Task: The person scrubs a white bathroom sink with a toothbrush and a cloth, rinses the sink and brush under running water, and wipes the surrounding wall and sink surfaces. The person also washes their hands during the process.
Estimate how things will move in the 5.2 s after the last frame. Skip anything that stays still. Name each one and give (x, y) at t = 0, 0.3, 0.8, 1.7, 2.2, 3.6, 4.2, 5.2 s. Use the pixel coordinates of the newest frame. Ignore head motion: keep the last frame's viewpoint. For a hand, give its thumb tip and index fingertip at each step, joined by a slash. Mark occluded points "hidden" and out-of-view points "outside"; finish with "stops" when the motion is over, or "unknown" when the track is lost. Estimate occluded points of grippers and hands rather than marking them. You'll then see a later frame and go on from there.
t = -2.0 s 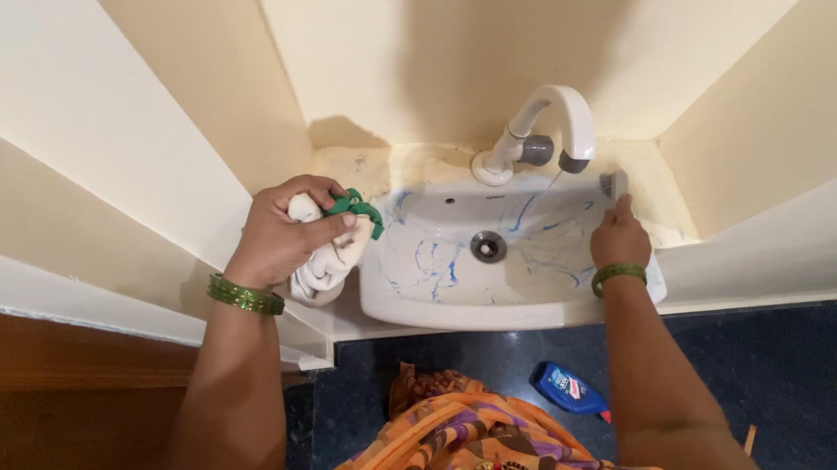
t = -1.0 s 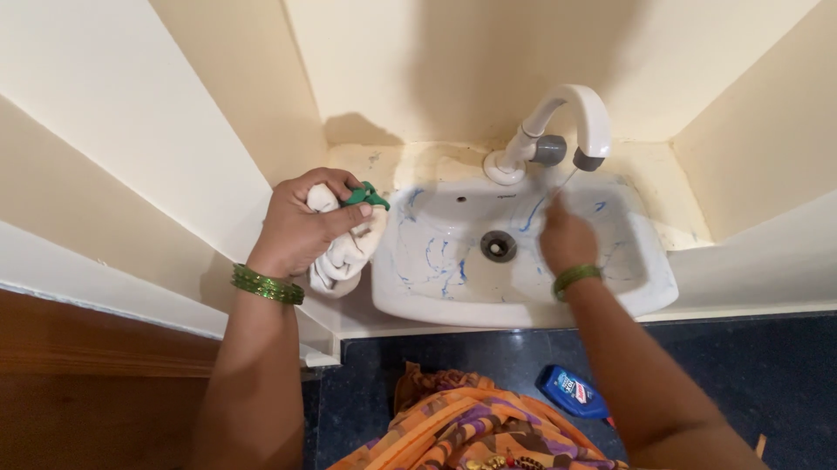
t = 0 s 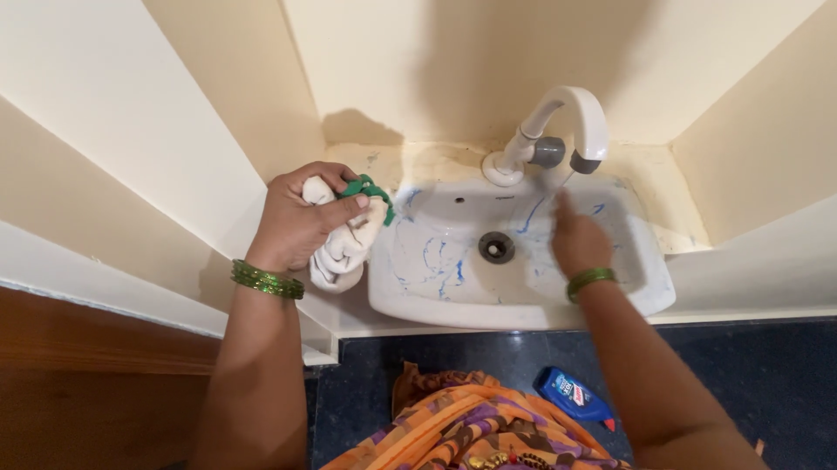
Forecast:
white cloth with green trim: (347, 235) (360, 208) (373, 158) (424, 104) (469, 99) (465, 104) (464, 105) (459, 114)
small white scrubbing brush: (556, 183) (557, 185) (575, 186) (618, 182) (573, 186) (608, 185) (547, 186) (635, 235)
left hand: (363, 201)/(345, 198) (370, 173)/(355, 171) (385, 165)/(373, 153) (445, 129)/(444, 100) (544, 112)/(573, 95) (533, 109)/(569, 96) (533, 109)/(568, 96) (530, 124)/(562, 98)
right hand: (561, 220)/(565, 192) (565, 217)/(569, 195) (584, 209)/(595, 194) (601, 201)/(612, 191) (582, 207)/(587, 186) (588, 207)/(593, 199) (562, 207)/(566, 188) (652, 264)/(660, 242)

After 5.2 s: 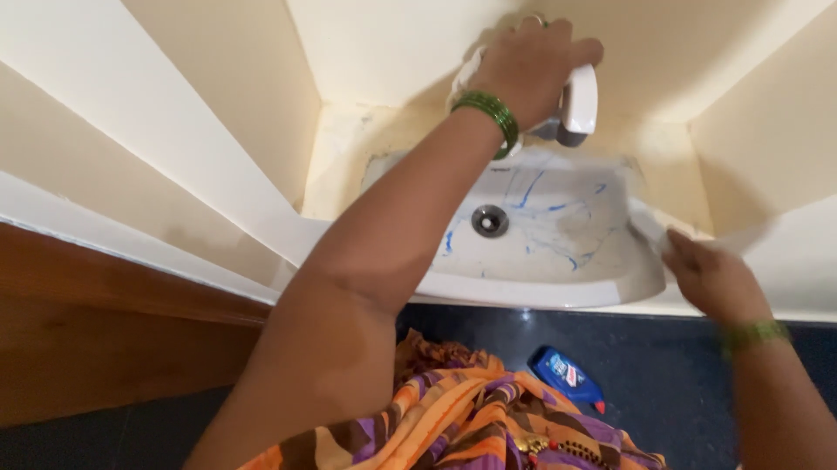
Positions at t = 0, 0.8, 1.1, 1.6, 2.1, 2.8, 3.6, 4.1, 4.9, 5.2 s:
white cloth with green trim: (471, 76) (462, 75) (461, 86) (525, 116) (518, 124) (497, 120) (504, 118) (503, 121) (505, 122) (514, 120)
small white scrubbing brush: (647, 225) (596, 291) (551, 305) (496, 295) (473, 288) hidden hidden hidden (442, 188) (465, 180)
left hand: (548, 93)/(587, 66) (568, 62)/(571, 83) (566, 66)/(563, 105) (558, 72)/(554, 107) (556, 72)/(560, 93) (558, 68)/(578, 73) (525, 68)/(578, 71) (545, 57)/(580, 59) (514, 73)/(578, 57) (525, 74)/(583, 52)
right hand: (661, 256)/(672, 234) (611, 315)/(621, 293) (566, 337)/(577, 307) (521, 332)/(528, 302) (492, 330)/(497, 303) (396, 227)/(400, 222) (418, 219)/(414, 207) (390, 211)/(387, 208) (472, 199)/(459, 192) (501, 168)/(479, 154)

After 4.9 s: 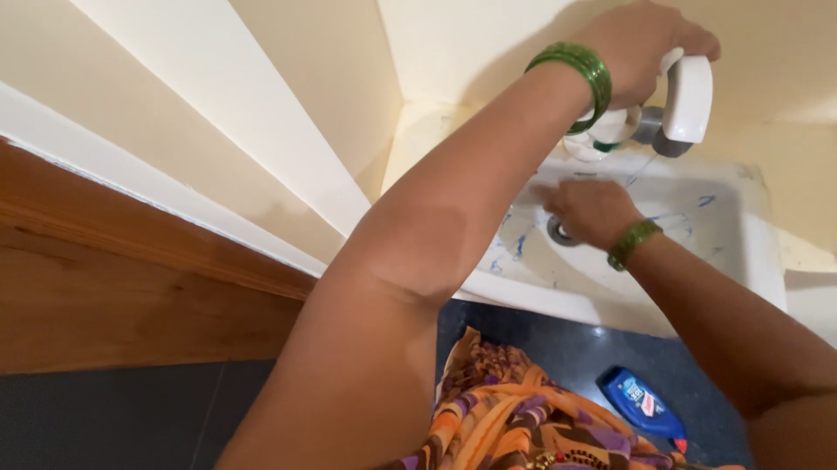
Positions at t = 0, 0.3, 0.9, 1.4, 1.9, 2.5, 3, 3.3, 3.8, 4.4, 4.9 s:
small white scrubbing brush: (526, 192) (552, 184) (608, 169) (592, 162) (590, 170) (679, 178) (726, 190) hidden hidden hidden hidden
left hand: (629, 68)/(714, 48) (642, 69)/(723, 42) (643, 76)/(724, 44) (635, 89)/(714, 52) (642, 85)/(720, 52) (642, 89)/(720, 58) (645, 86)/(720, 54) (639, 81)/(721, 52) (647, 75)/(727, 47) (642, 75)/(712, 43) (663, 64)/(729, 37)
right hand: (559, 205)/(544, 196) (596, 173)/(570, 157) (641, 179)/(632, 164) (606, 172)/(595, 163) (599, 185)/(590, 172) (697, 191)/(690, 182) (753, 205)/(751, 192) (558, 178)/(559, 178) (591, 165)/(583, 154) (590, 160)/(581, 141) (619, 171)/(621, 157)

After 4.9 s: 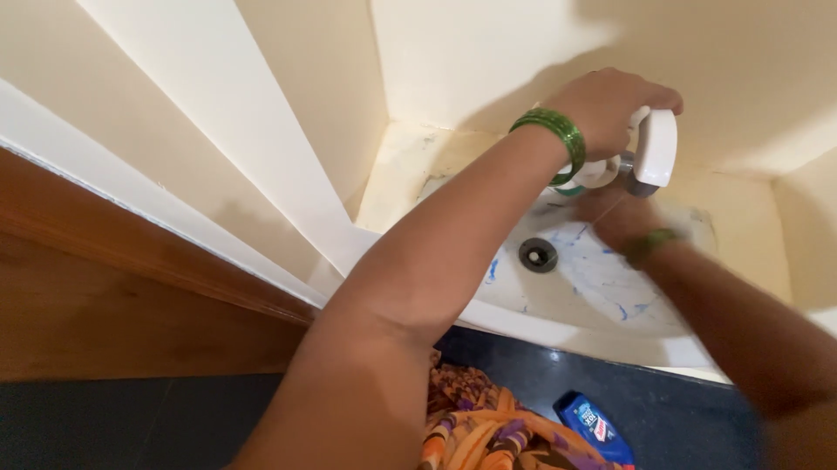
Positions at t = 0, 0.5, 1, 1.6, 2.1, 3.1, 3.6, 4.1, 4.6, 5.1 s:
small white scrubbing brush: hidden (583, 229) (610, 232) (609, 226) (657, 232) (638, 214) (599, 211) (628, 222) (657, 235) (688, 247)
right hand: (582, 213)/(584, 200) (604, 218)/(609, 224) (628, 231)/(630, 237) (626, 225)/(624, 226) (676, 231)/(682, 239) (668, 211)/(672, 213) (631, 214)/(639, 204) (568, 217)/(564, 213) (550, 219)/(543, 219) (712, 273)/(717, 280)

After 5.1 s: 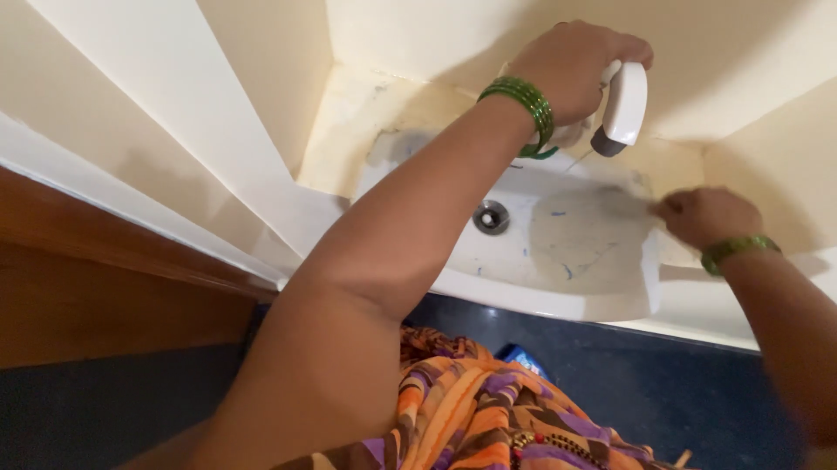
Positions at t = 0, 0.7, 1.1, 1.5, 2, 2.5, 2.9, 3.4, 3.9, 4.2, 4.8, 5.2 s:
white cloth with green trim: (562, 136) (564, 132) (563, 134) (556, 135) (557, 131) (569, 133) (511, 87) (514, 84) (515, 85) (517, 88) (513, 84) (507, 86)
small white scrubbing brush: (628, 204) (629, 210) (628, 197) (612, 197) (565, 265) (596, 215) (598, 220) (581, 207) (547, 232) (586, 230) (534, 257) (523, 267)
left hand: (587, 77)/(642, 64) (580, 71)/(635, 56) (584, 72)/(636, 54) (591, 72)/(631, 53) (595, 72)/(634, 47) (600, 72)/(649, 56) (603, 72)/(655, 60) (604, 74)/(660, 62) (604, 81)/(659, 72) (602, 80)/(657, 72) (601, 76)/(654, 68) (597, 78)/(644, 73)
right hand: (648, 227)/(651, 233) (650, 231)/(663, 231) (648, 225)/(654, 229) (630, 223)/(640, 215) (605, 249)/(606, 246) (595, 235)/(595, 235) (596, 217)/(607, 218) (582, 209)/(592, 209) (567, 240)/(571, 238) (579, 239)/(584, 238) (567, 262)/(572, 258) (551, 269)/(567, 266)

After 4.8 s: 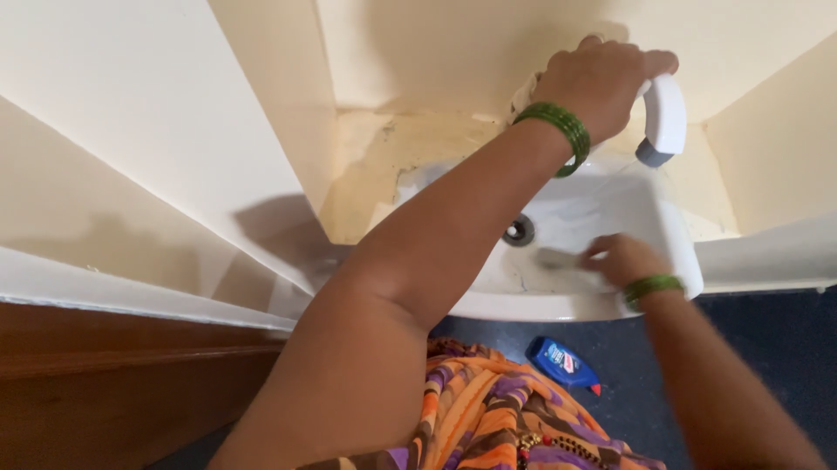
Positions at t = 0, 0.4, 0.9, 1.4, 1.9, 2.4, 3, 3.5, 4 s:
white cloth with green trim: (524, 99) (519, 101) (519, 97) (517, 93) (578, 147) (573, 145) (568, 138) (565, 139) (554, 121)
small white scrubbing brush: (562, 260) (553, 271) (574, 279) (586, 273) (525, 248) (503, 268) (464, 265) (463, 219) (445, 208)
left hand: (612, 80)/(665, 65) (609, 82)/(654, 71) (607, 79)/(654, 66) (609, 78)/(654, 65) (601, 81)/(655, 72) (602, 102)/(655, 65) (589, 93)/(645, 61) (582, 99)/(645, 64) (578, 85)/(655, 78)
right hand: (598, 260)/(601, 255) (582, 269)/(598, 264) (606, 279)/(612, 282) (590, 273)/(616, 279) (537, 258)/(540, 255) (532, 247)/(530, 247) (497, 246)/(487, 241) (479, 232)/(475, 228) (465, 228)/(460, 228)

